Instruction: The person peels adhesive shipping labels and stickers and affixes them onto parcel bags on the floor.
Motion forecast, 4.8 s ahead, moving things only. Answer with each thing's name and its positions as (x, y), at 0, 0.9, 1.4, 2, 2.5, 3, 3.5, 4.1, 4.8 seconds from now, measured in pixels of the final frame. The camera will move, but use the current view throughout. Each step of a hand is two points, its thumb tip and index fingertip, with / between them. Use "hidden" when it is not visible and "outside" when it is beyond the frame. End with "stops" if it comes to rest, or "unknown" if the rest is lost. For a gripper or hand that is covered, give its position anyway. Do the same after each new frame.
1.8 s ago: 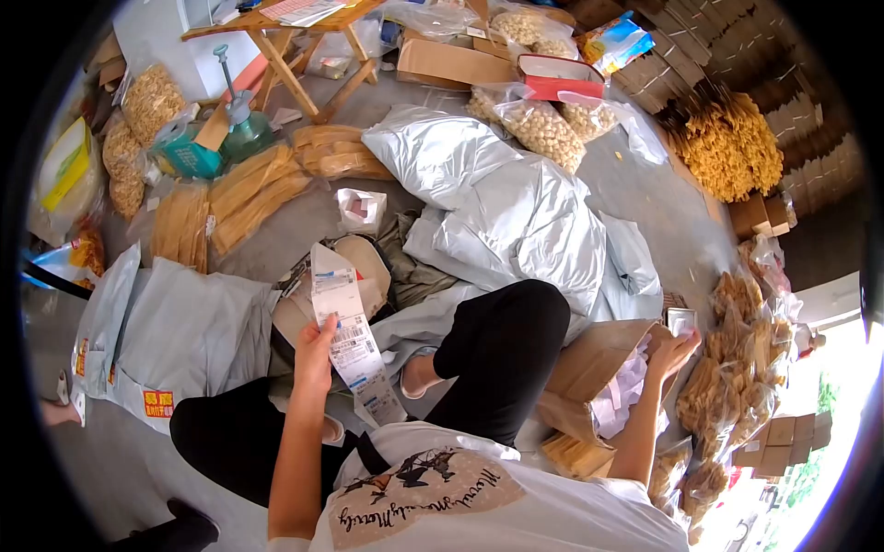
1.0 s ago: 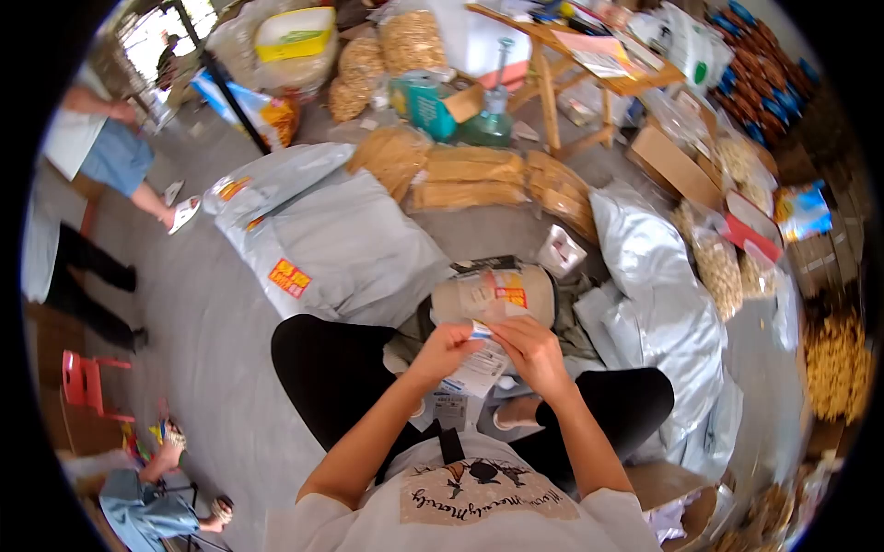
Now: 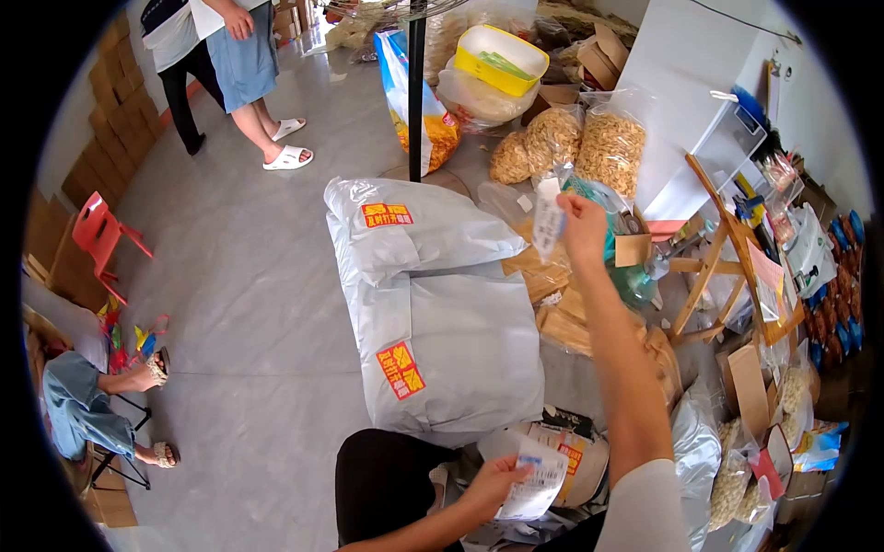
strip of white shipping labels: (532, 479) (457, 317) (449, 315) (444, 333) (446, 332) (456, 355) (470, 391) (534, 391) (569, 463)
small grey parcel bag: (418, 225) (418, 225) (418, 225) (418, 225) (418, 225) (419, 230) (393, 249) (410, 247) (410, 247)
white shipping label: (547, 218) (425, 200) (421, 206) (430, 211) (428, 217) (433, 212) (398, 240) (407, 230) (407, 230)
left hand: (533, 468)/(540, 462) (436, 277)/(447, 271) (429, 277)/(440, 269) (425, 290)/(436, 282) (429, 290)/(440, 285) (453, 320)/(465, 316) (469, 356)/(483, 348) (540, 343)/(549, 331) (575, 431)/(579, 432)
right hand: (560, 199)/(559, 201) (422, 218)/(418, 211) (401, 215)/(412, 198) (399, 219)/(406, 200) (397, 228)/(409, 204) (432, 273)/(428, 235) (384, 309)/(374, 290) (556, 382)/(552, 377) (595, 440)/(597, 421)

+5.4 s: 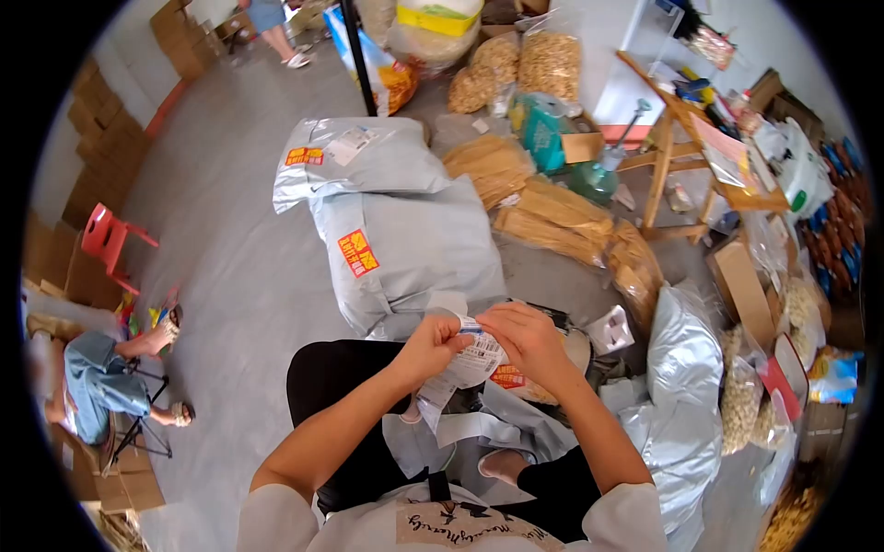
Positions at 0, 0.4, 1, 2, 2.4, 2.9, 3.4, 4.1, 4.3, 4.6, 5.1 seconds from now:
strip of white shipping labels: (472, 356) (447, 367) (420, 395) (438, 378) (454, 353) (526, 450) (568, 450) (599, 410) (592, 411) (567, 433) (515, 474)
large grey parcel bag: (685, 348) (685, 348) (685, 348) (685, 348) (685, 348) (685, 348) (685, 348) (685, 348) (682, 343) (693, 340) (590, 406)
white shipping label: hidden (499, 304) (510, 208) (422, 241) (427, 236) stops
left hand: (468, 342)/(476, 343) (448, 362)/(460, 357) (419, 393)/(433, 388) (431, 379)/(445, 376) (447, 338)/(461, 325) (530, 457)/(543, 434) (571, 441)/(571, 441) (601, 399)/(599, 408) (586, 408)/(585, 416) (577, 420)/(574, 423) (533, 468)/(530, 474)
right hand: (493, 331)/(488, 320) (523, 288)/(514, 291) (525, 189)/(529, 194) (414, 256)/(432, 230) (507, 342)/(492, 348) (559, 442)/(552, 434) (610, 452)/(601, 445) (650, 381)/(676, 365) (656, 385)/(670, 371) (705, 407)/(707, 394) (580, 463)/(586, 453)

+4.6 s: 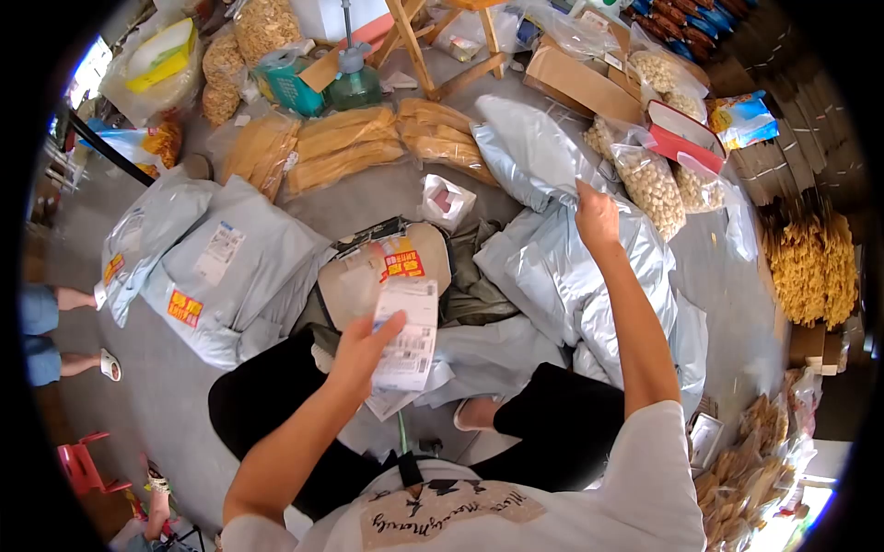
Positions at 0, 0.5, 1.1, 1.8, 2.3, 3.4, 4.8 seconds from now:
strip of white shipping labels: (406, 335) (414, 402) (420, 416) (418, 401) (403, 379) (442, 329) (569, 392)
large grey parcel bag: (536, 155) (474, 281) (473, 265) stops
white shipping label: hidden hidden hidden (442, 381) (512, 238) (477, 249) (472, 252)
left hand: (402, 317)/(409, 320) (423, 386)/(431, 393) (425, 398)/(434, 395) (418, 393)/(426, 389) (397, 383)/(404, 380) (435, 334)/(444, 327) (574, 378)/(578, 375)
right hand: (586, 206)/(578, 193) (491, 345)/(490, 332) (435, 410)/(436, 390) (466, 370)/(460, 373) (549, 217)/(545, 227) (448, 270)/(458, 244) (595, 388)/(604, 374)

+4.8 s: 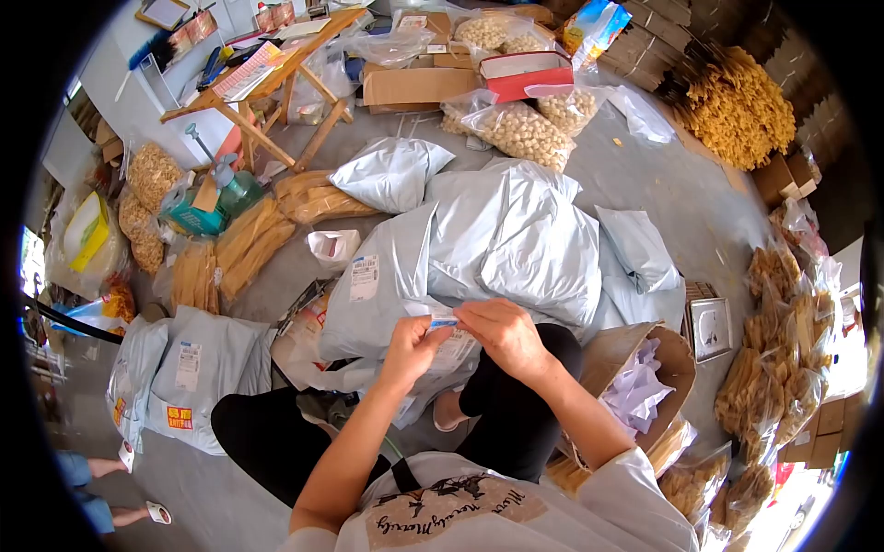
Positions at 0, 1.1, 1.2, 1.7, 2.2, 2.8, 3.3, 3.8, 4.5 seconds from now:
strip of white shipping labels: (447, 345) (450, 289) (448, 291) (444, 285) (467, 267) (452, 289) (450, 270) (453, 308) (428, 344)
white shipping label: hidden (481, 178) (470, 215) (469, 224) stops
left hand: (450, 331)/(456, 327) (450, 279)/(457, 278) (451, 281)/(458, 280) (442, 271)/(449, 271) (467, 260)/(469, 256) (452, 291)/(455, 290) (452, 269)/(456, 269) (464, 287)/(466, 291) (417, 341)/(419, 343)
right hand: (467, 329)/(464, 313) (485, 202)/(478, 191) (469, 244)/(461, 232) (453, 230)/(461, 214) (482, 270)/(476, 280) (524, 247)/(540, 228) (476, 276)/(474, 275) (474, 288)/(472, 264) (535, 273)/(524, 278)

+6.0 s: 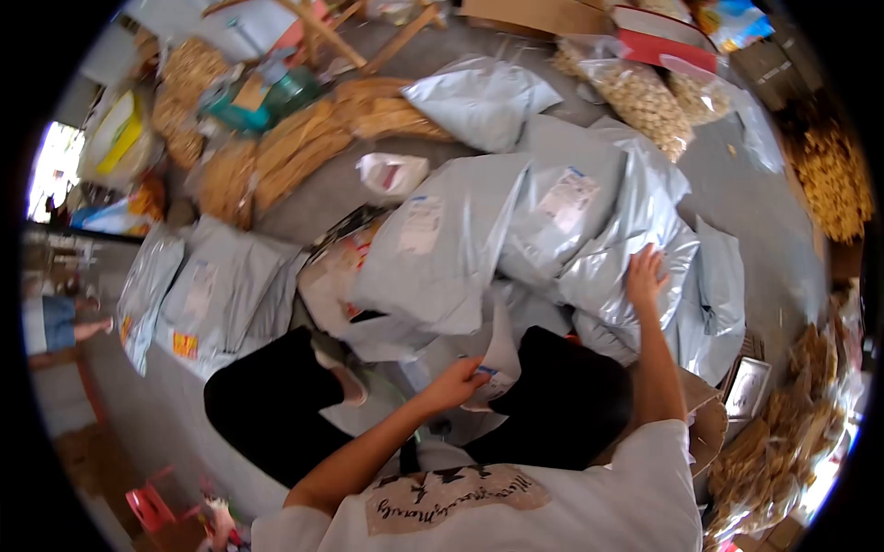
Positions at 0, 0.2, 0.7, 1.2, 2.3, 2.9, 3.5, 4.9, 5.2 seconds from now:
strip of white shipping labels: (493, 370) (476, 386) (439, 386) (399, 362) (356, 407) (353, 435) (354, 435) (374, 383) (383, 391)
bunch of red and yellow stickers: hidden (366, 250) (366, 250) (361, 264) (346, 360) (351, 402) (351, 401) (366, 344) (367, 352)
red and yellow sticker: hidden hidden hidden hidden hidden (374, 400) (377, 392) (434, 278) (400, 289)
left hand: (487, 378)/(497, 365) (474, 386)/(480, 371) (431, 385)/(436, 378) (384, 348)/(391, 349) (327, 350)/(343, 338) (350, 387)/(351, 381) (352, 390)/(352, 388) (352, 361)/(357, 361) (366, 362)/(370, 365)
right hand: (631, 261)/(651, 247) (617, 239)/(627, 234) (349, 276)/(342, 270) (364, 256)/(365, 245) (366, 348)/(362, 334) (386, 391)/(356, 362) (378, 387)/(352, 358) (452, 286)/(448, 285) (397, 307)/(399, 302)

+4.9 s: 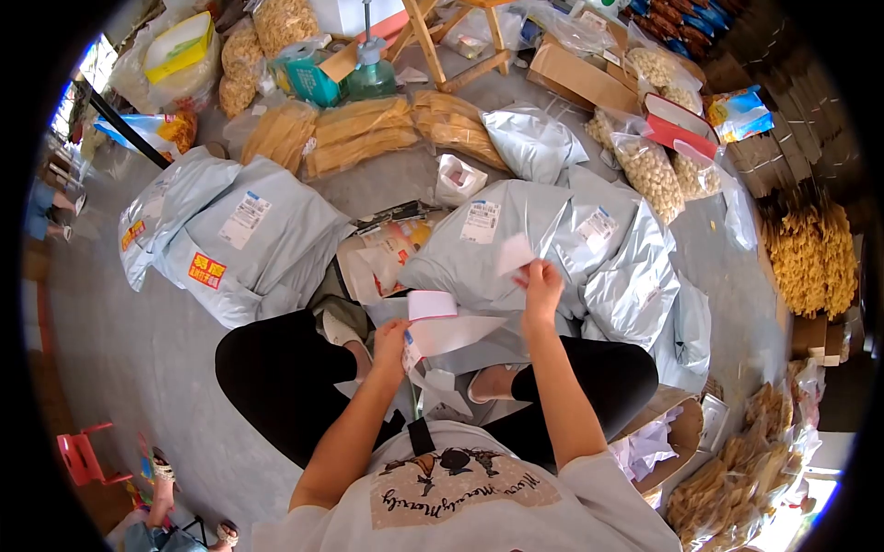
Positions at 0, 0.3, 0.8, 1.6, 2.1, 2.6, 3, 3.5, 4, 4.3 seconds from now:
strip of white shipping labels: (425, 345) (435, 353) (440, 352) (494, 376) (490, 381) (500, 377) (511, 382) (474, 359) (472, 337) (477, 343)
bunch of red and yellow stickers: (431, 305) (430, 313) (438, 311) (503, 330) (514, 344) (513, 335) (514, 341) (496, 294) (488, 287) (498, 291)
red and yellow sticker: (515, 254) (472, 263) stops
red and yellow sticker: hidden hidden hidden hidden (557, 348) (534, 316) (574, 295) (609, 276) (573, 262) (566, 264)
left hand: (408, 321)/(413, 322) (424, 323)/(426, 326) (430, 319)/(432, 322) (510, 323)/(508, 316) (527, 335)/(527, 329) (524, 331)/(525, 330) (530, 332)/(530, 329) (474, 304)/(477, 306) (478, 296)/(479, 299) (487, 299)/(487, 301)
right hand: (529, 262)/(525, 262) (464, 279)/(467, 274) (462, 279)/(478, 256) (523, 332)/(523, 330) (570, 329)/(570, 326) (553, 337)/(554, 329) (543, 337)/(546, 332) (621, 290)/(612, 292) (561, 269)/(567, 263) (560, 272)/(580, 257)

